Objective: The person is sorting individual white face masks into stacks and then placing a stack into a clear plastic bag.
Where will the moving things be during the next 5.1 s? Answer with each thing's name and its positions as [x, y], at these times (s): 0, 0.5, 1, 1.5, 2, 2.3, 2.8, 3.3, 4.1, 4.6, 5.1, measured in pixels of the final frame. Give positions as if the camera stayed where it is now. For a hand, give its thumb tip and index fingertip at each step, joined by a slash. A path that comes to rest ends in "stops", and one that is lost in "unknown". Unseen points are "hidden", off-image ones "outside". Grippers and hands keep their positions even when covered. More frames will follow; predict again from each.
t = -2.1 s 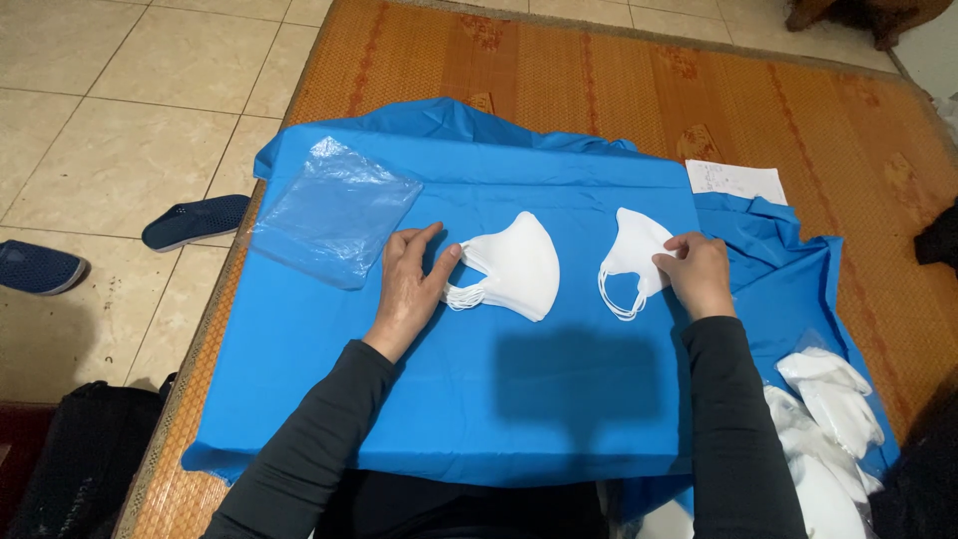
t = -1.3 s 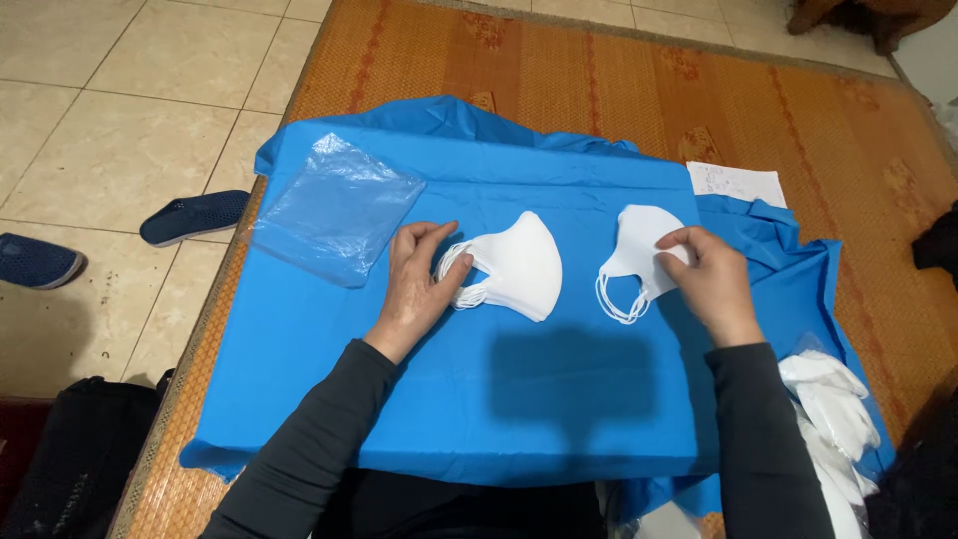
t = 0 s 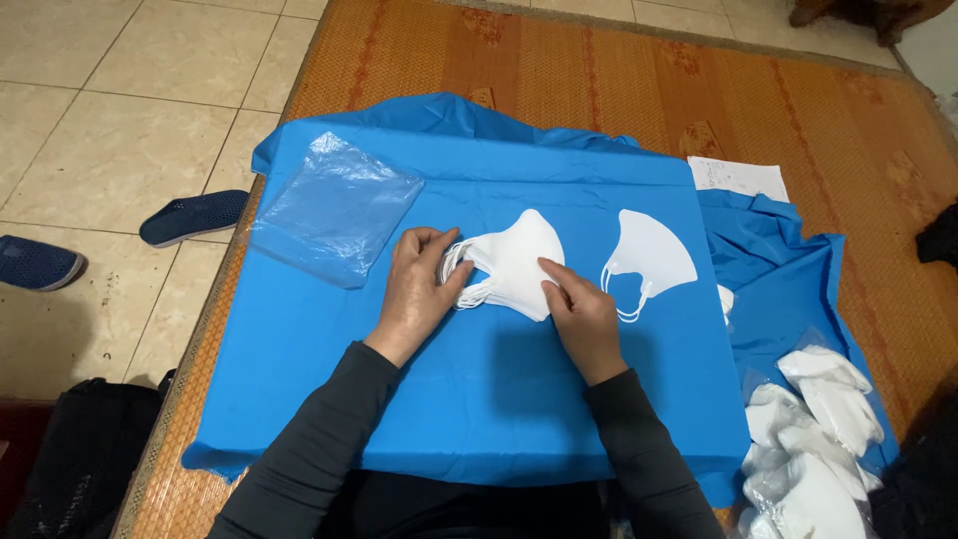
stack of white face masks: [521, 269] [521, 269] [521, 269] [521, 269] [521, 269] [521, 269] [521, 269] [539, 266] [533, 305] [526, 324] [525, 320]
white face mask: [653, 252] [653, 252] [647, 249] [637, 237] [538, 234] [527, 252] [528, 263] hidden hidden hidden hidden
left hand: [468, 265]/[457, 231] [468, 260]/[454, 234] [465, 253]/[453, 229] [472, 264]/[461, 229] [488, 291]/[487, 227] [466, 254]/[464, 216] [472, 260]/[460, 228] [533, 249]/[504, 223] [512, 328]/[512, 288] [510, 353]/[500, 297] [508, 343]/[502, 303]
right hand: [545, 284]/[544, 258] [616, 263]/[617, 241] [669, 260]/[687, 222] [668, 251]/[675, 242] [558, 260]/[560, 238] [561, 265]/[557, 248] [566, 273]/[581, 249] [551, 275]/[577, 241] [525, 333]/[541, 283] [523, 353]/[571, 286] [503, 352]/[545, 288]

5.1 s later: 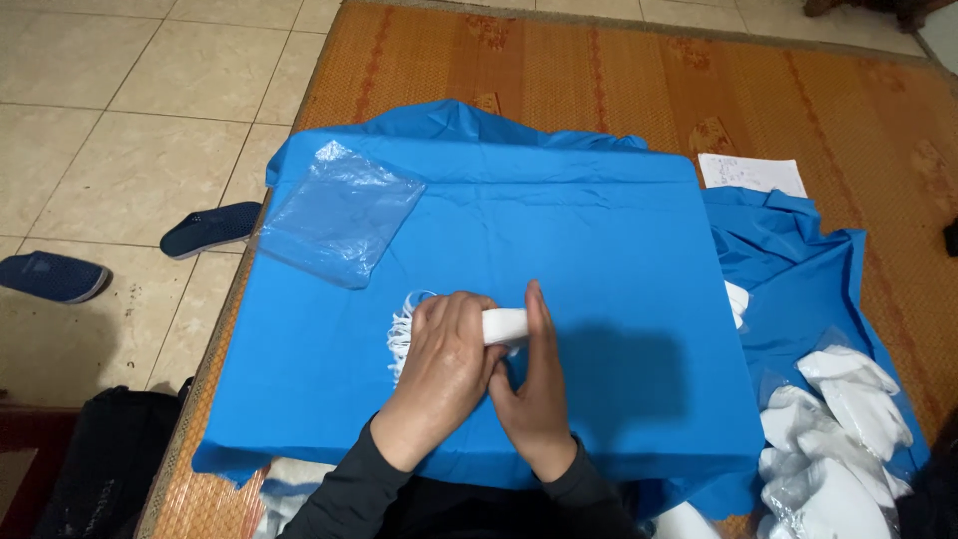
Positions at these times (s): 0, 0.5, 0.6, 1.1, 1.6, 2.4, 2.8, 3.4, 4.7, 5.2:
stack of white face masks: [495, 325] [496, 330] [496, 329] [493, 328] [492, 333] [488, 357] [487, 355] [479, 362] [477, 338] [470, 328]
clear plastic bag: [341, 213] [341, 213] [341, 213] [341, 213] [341, 213] [341, 213] [341, 213] [444, 240] [488, 245] [489, 240]
left hand: [498, 348]/[491, 308] [499, 349]/[490, 314] [498, 348]/[489, 313] [497, 348]/[486, 313] [495, 348]/[486, 316] [438, 380]/[427, 328] [297, 244]/[310, 203] [400, 272]/[406, 251] [464, 296]/[429, 254] [462, 306]/[458, 282]
right hand: [495, 357]/[535, 293] [518, 346]/[542, 298] [512, 349]/[532, 299] [541, 357]/[587, 284] [507, 355]/[524, 300] [518, 335]/[510, 322] [516, 337]/[508, 323] [507, 343]/[502, 328] [509, 321]/[495, 305] [487, 396]/[485, 298]

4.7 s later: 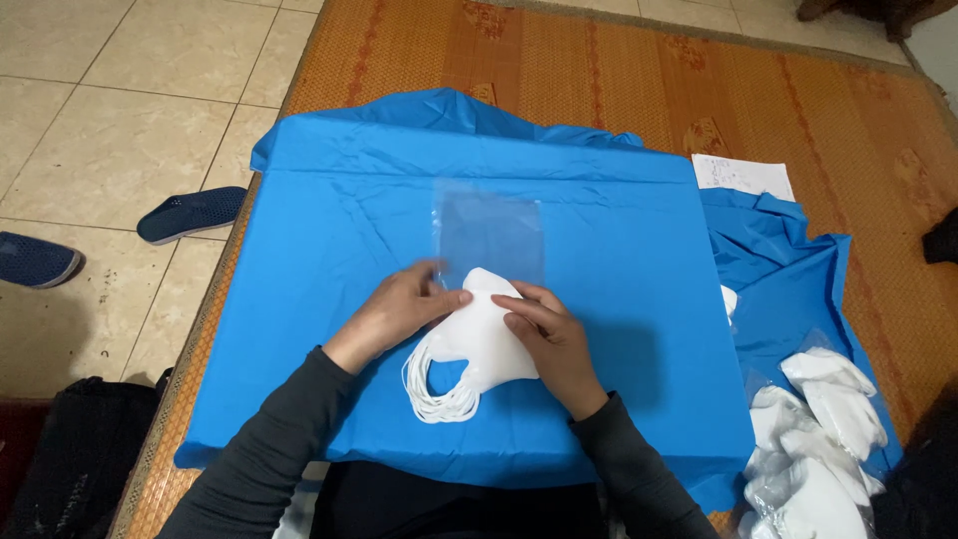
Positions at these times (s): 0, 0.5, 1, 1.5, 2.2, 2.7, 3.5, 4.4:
stack of white face masks: [479, 335] [472, 324] [469, 310] [475, 299] [464, 233] [456, 221] [467, 234] [471, 238]
clear plastic bag: [488, 240] [489, 235] [481, 234] [481, 231] [459, 241] [450, 239] [464, 251] [467, 239]
left hand: [463, 292]/[427, 248] [461, 301]/[457, 276] [437, 278]/[456, 285] [445, 297]/[457, 290] [443, 298]/[452, 279] [440, 296]/[442, 275] [433, 297]/[442, 271] [426, 264]/[409, 274]
right hand: [509, 318]/[495, 301] [485, 392]/[485, 294] [508, 329]/[479, 278] [518, 308]/[487, 272] [486, 257]/[455, 200] [469, 261]/[452, 199] [494, 341]/[500, 311] [514, 260]/[517, 264]

